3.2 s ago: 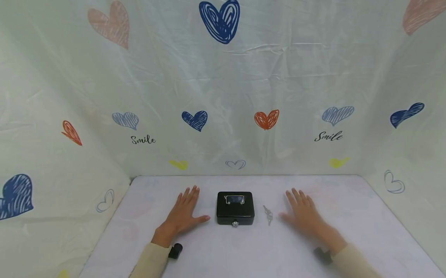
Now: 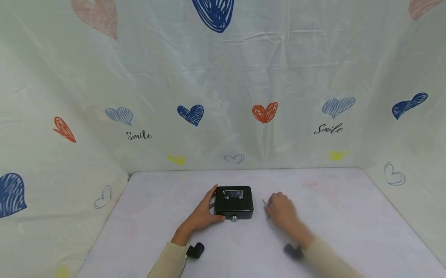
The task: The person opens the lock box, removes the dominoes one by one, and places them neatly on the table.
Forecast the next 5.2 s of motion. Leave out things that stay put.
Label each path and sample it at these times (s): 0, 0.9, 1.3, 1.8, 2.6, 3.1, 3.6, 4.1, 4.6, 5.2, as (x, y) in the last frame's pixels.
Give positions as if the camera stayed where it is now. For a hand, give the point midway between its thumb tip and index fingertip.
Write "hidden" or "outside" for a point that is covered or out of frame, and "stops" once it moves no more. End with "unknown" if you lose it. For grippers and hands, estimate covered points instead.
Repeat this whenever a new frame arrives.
small silver keys on a ring: (267, 205) (265, 208) (264, 206) (262, 209) (245, 219) (242, 219) (241, 219) (239, 218) stops
right hand: (268, 209) (267, 210) (267, 210) (267, 215) (247, 227) (244, 226) (243, 227) (242, 227) (240, 223) (239, 222)

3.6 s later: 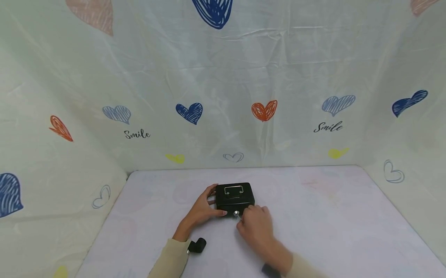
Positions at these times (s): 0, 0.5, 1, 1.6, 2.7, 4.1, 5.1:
right hand: (243, 226) (242, 226) (240, 222) (239, 221) (234, 225) (236, 225) (238, 224)

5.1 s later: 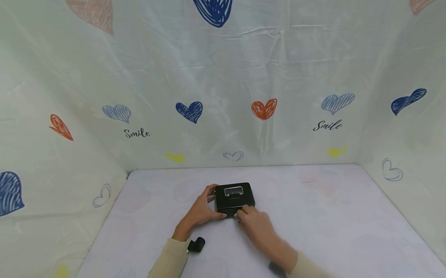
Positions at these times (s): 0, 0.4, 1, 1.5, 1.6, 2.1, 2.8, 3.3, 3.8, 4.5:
right hand: (238, 222) (236, 222) (235, 222) (239, 224) (240, 224) (240, 225) (249, 204) (246, 203) stops

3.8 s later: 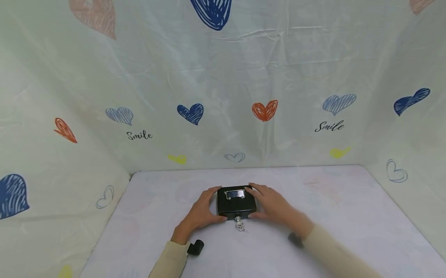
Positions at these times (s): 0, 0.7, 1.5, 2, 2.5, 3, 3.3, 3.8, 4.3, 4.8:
left hand: (222, 204) (222, 203) (221, 199) (221, 197) (221, 193) (221, 191) (221, 191) (221, 188) (219, 185) (218, 181)
right hand: (246, 204) (246, 202) (246, 198) (246, 195) (248, 193) (248, 191) (248, 190) unknown

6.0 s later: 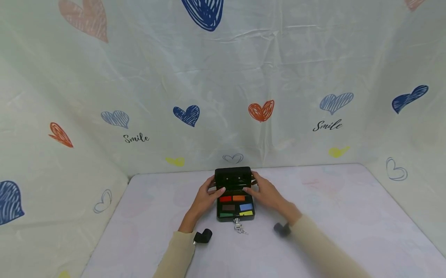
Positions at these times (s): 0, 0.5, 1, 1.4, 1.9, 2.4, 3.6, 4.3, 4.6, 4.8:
left hand: (218, 183) (218, 184) (218, 188) (218, 193) (219, 201) (219, 204) stops
right hand: (244, 181) (245, 182) (248, 184) (253, 185) (251, 197) (244, 208) (243, 215) stops

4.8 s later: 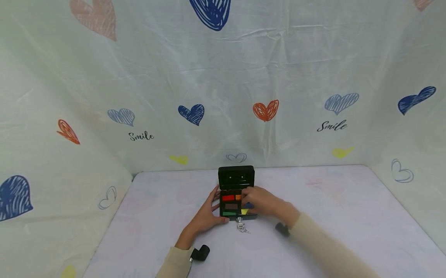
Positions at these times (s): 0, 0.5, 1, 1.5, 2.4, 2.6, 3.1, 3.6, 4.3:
yellow domino: (245, 212) (244, 210) (242, 208) (242, 208) (250, 201) (252, 199) (262, 193) (271, 193) (274, 194)
right hand: (245, 214) (243, 214) (241, 211) (240, 212) (247, 204) (249, 203) (260, 196) (269, 196) (272, 196)

